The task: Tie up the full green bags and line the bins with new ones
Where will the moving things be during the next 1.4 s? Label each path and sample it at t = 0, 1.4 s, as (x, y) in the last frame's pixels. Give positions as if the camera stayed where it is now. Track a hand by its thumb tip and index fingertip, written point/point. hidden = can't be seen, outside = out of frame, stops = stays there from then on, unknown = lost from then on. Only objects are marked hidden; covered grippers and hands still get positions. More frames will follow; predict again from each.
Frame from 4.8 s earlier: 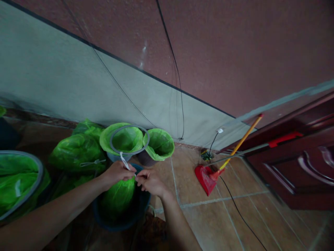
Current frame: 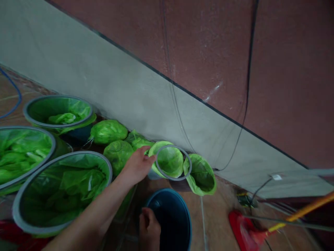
left hand: (156, 155)/(151, 148) (132, 138)/(133, 139)
right hand: (142, 216)/(139, 211) (127, 192)/(124, 191)

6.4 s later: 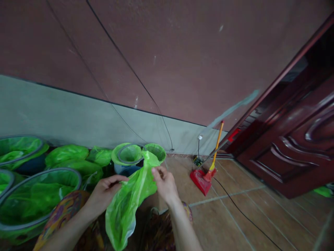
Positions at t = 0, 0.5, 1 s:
empty green bin liner: (129, 199) (125, 196) (135, 168)
right hand: (151, 170)/(151, 173) (158, 171)/(157, 169) (182, 177)/(179, 178)

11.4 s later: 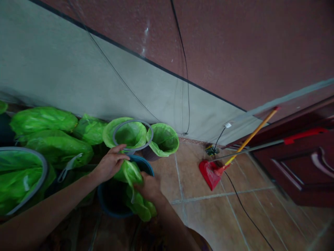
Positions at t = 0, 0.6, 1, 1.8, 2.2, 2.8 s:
empty green bin liner: (136, 190) (133, 190) (128, 199) (129, 198) (130, 201) (125, 195)
left hand: (122, 159)/(129, 159) (126, 176)/(125, 173) unknown

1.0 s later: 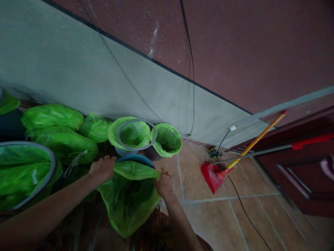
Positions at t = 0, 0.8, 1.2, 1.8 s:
right hand: (158, 181)/(161, 170) (156, 169)/(154, 169) (150, 170)/(147, 166) (166, 177)/(164, 178)

